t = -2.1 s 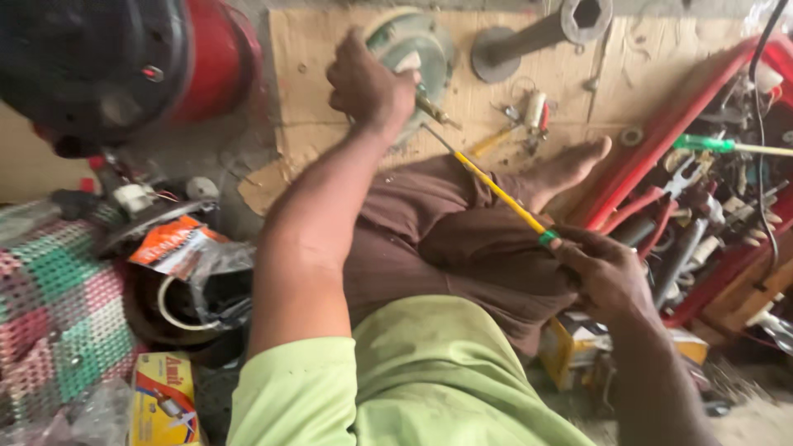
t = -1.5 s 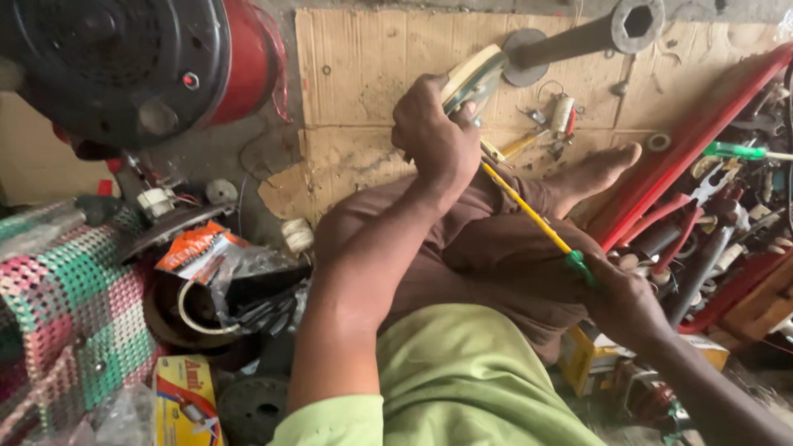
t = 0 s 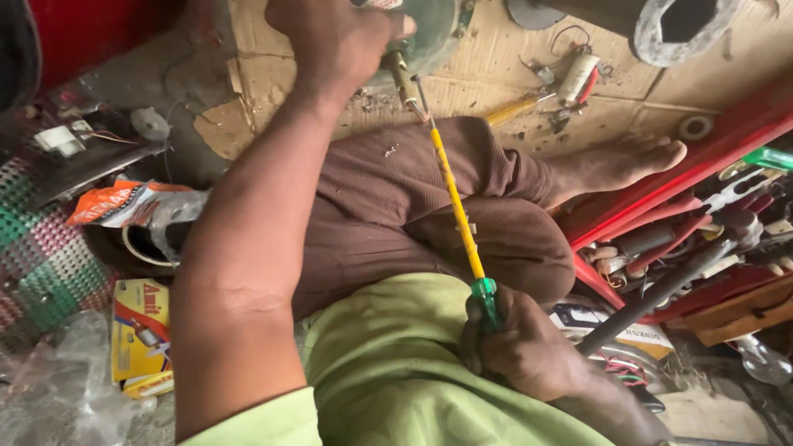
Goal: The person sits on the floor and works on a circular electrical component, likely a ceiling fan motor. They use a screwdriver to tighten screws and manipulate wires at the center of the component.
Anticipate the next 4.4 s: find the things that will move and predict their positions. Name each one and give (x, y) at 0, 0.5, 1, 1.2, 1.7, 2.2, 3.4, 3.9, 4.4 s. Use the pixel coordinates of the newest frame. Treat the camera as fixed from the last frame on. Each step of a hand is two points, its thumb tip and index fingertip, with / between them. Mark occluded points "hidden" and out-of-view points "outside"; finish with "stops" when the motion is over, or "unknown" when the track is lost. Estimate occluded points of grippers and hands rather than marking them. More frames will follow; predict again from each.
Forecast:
round green ceiling fan motor: (399, 22) (380, 14) (361, 6) outside outside outside (391, 27) (378, 7) outside
long yellow screwdriver with green handle: (461, 221) (468, 211) (501, 214) (487, 209) (495, 175) (462, 209) (463, 210) (467, 208) (478, 199)
right hand: (488, 352)/(475, 319) (492, 344)/(485, 303) (562, 327)/(552, 293) (504, 268)/(498, 255) (516, 268)/(519, 262) (476, 322)/(486, 314) (482, 323)/(492, 320) (489, 323)/(490, 320) (500, 299)/(489, 275)

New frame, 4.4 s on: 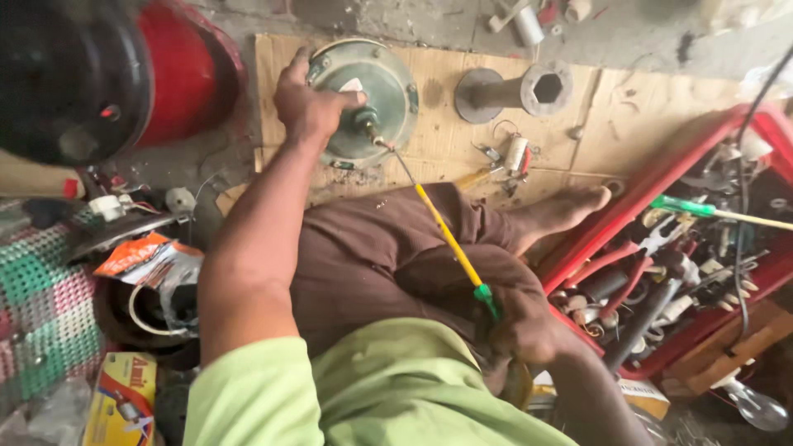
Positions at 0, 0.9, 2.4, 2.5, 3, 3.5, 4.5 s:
round green ceiling fan motor: (356, 105) (361, 130) (402, 133) (396, 135) (394, 135) (393, 134) (386, 146)
long yellow screwdriver with green handle: (451, 242) (554, 165) (547, 181) stops
slim grey tube with flanged ends: (511, 93) (511, 93) (511, 93) (511, 93) (511, 93) (511, 93) (504, 107)
left hand: (363, 93)/(313, 45) (405, 121)/(395, 126) (445, 152)/(447, 150) (439, 151)/(440, 149) (440, 151)/(434, 159) (437, 145)/(440, 147) (427, 168)/(422, 171)
right hand: (485, 344)/(472, 323) (484, 232)/(503, 195) (564, 332)/(550, 332) (562, 332)/(548, 334) (547, 346)/(539, 340) (380, 320)/(380, 302) (522, 116)/(556, 66)

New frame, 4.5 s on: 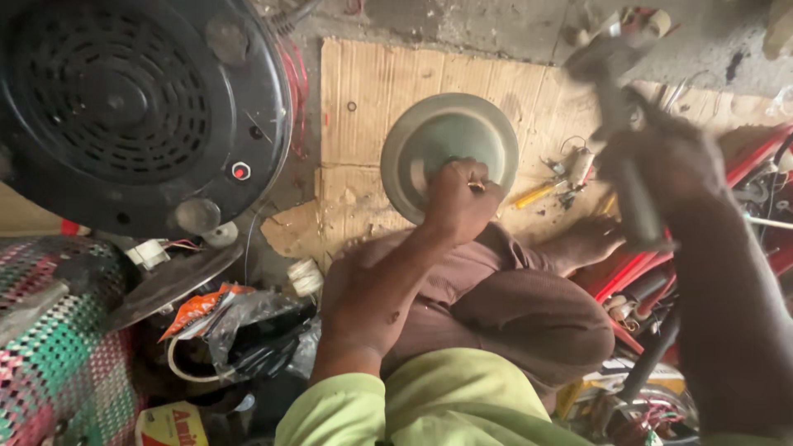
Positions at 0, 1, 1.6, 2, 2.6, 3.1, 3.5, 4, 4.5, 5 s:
round green ceiling fan motor: (449, 161) (440, 155) (440, 157) (453, 159) (509, 204) (462, 131) (454, 150) (438, 149) (434, 143) (433, 140)
slim grey tube with flanged ends: (623, 142) (628, 160) (650, 123) stops
left hand: (496, 186)/(488, 187) (483, 179)/(474, 186) (481, 181)/(471, 187) (487, 196)/(481, 202) (562, 226)/(555, 231) (513, 163)/(499, 170) (498, 167)/(491, 177) (476, 149)/(458, 162) (472, 153)/(458, 170) (471, 154)/(462, 170)
right hand: (608, 140)/(636, 88) (640, 132)/(608, 123) (540, 170)/(478, 171) (470, 186)/(427, 171) (433, 209)/(437, 201) (556, 301)/(547, 297) (578, 335)/(567, 330) (513, 336)/(509, 319) (408, 311)/(407, 300) (579, 260)/(579, 233)

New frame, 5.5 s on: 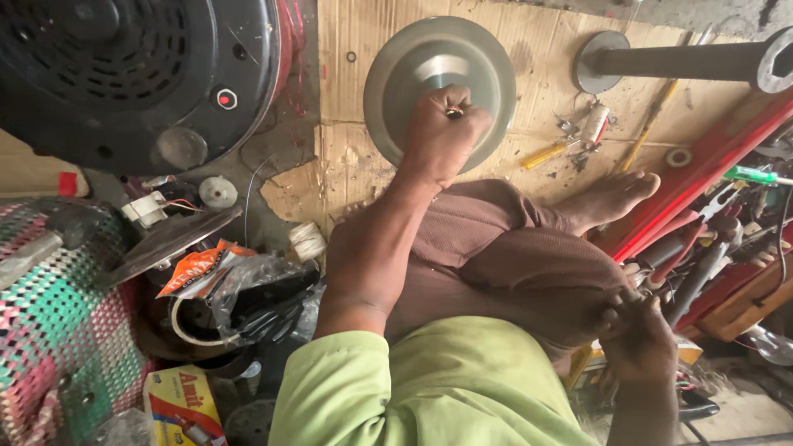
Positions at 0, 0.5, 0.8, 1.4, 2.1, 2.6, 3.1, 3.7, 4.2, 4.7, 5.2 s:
round green ceiling fan motor: (440, 95) (441, 96) (441, 97) (439, 98) (438, 101) (436, 101) (435, 101) (437, 103) (449, 113) (479, 140) (477, 175)
left hand: (480, 113)/(464, 129) (479, 118)/(465, 134) (476, 121)/(465, 135) (476, 121)/(464, 136) (474, 123)/(458, 135) (470, 121)/(454, 134) (470, 120)/(452, 135) (471, 123)/(455, 138) (484, 136)/(469, 148) (513, 110)/(501, 124) (461, 105)/(461, 104)
right hand: (660, 302)/(634, 297) (652, 301)/(628, 292) (649, 300)/(629, 290) (641, 299)/(626, 291) (636, 298)/(623, 292) (634, 298)/(622, 289) (632, 298)/(624, 286) (617, 299)/(616, 277) (530, 137)/(472, 133) (491, 182)/(464, 176) (488, 195)/(486, 192)

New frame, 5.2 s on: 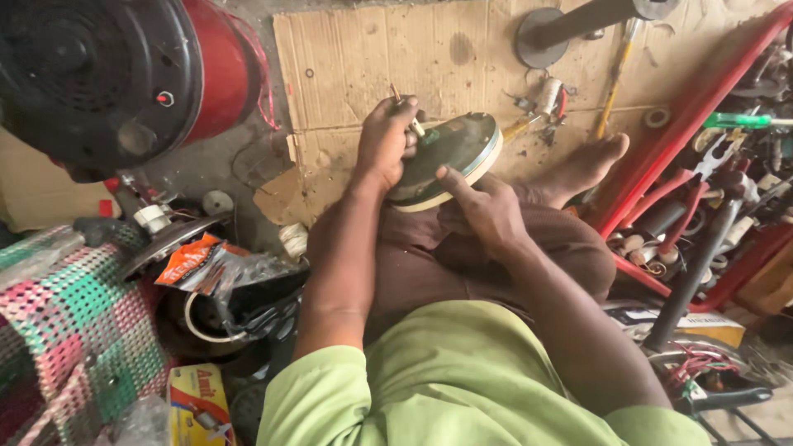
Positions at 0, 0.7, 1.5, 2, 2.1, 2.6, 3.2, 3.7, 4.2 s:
round green ceiling fan motor: (444, 161) (440, 158) (440, 163) (469, 172) (505, 177) (562, 109) (419, 139) (409, 139) (415, 149)
wide dark plastic spool: hidden hidden outside outside outside (423, 123) hidden hidden hidden
small yellow tester screwdriver: (519, 128) (519, 128) (519, 128) (519, 128) (519, 128) (519, 128) (519, 128) (519, 128) (499, 136)
left hand: (419, 99)/(422, 100) (417, 79)/(403, 104) (352, 18)/(345, 22) outside outside (416, 155)/(406, 140) (379, 155)/(371, 107) (391, 150)/(390, 124) (394, 151)/(397, 127)
right hand: (449, 175)/(456, 176) (431, 171)/(460, 134) (442, 168)/(439, 155) (490, 201)/(480, 190) (530, 211)/(516, 198) (594, 168)/(584, 144) (428, 200)/(417, 202) (414, 201)/(404, 199) (455, 143)/(471, 116)

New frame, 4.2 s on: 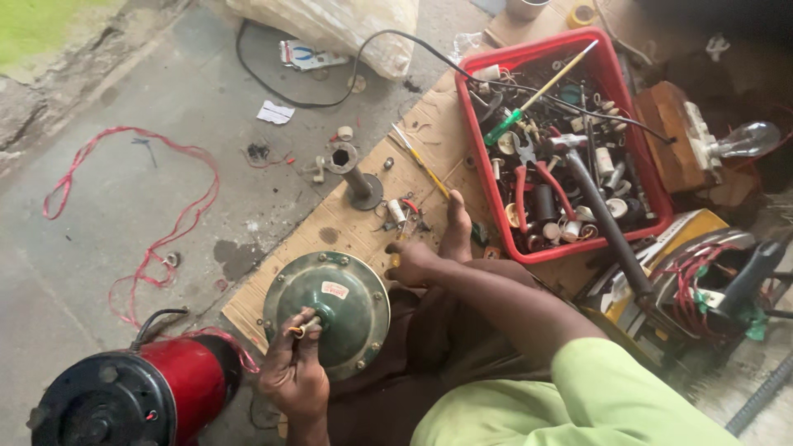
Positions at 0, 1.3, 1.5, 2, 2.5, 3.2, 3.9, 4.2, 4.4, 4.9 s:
round green ceiling fan motor: (326, 316) (326, 305) (325, 307) (329, 301) (333, 297) (329, 302) (331, 298) (329, 301) stops
small yellow tester screwdriver: (396, 253) (388, 242) (323, 297) (341, 269) (366, 197) (435, 239) (398, 267) (404, 245) (374, 295) (356, 314)
left hand: (314, 329)/(301, 315) (320, 313)/(307, 302) (319, 304)/(314, 295) (321, 299)/(317, 293) (320, 296)/(321, 283) (331, 303)/(314, 291) (319, 300)/(312, 287) (321, 299)/(313, 287) (317, 306)/(310, 290) (310, 311)/(308, 298)
right hand: (383, 278)/(384, 253) (372, 262)/(358, 256) (317, 313)/(302, 292) (324, 280)/(318, 271) (334, 203)/(331, 209) (432, 232)/(428, 239) (387, 270)/(386, 265) (398, 251)/(392, 237) (394, 292)/(382, 274) (366, 310)/(352, 297)

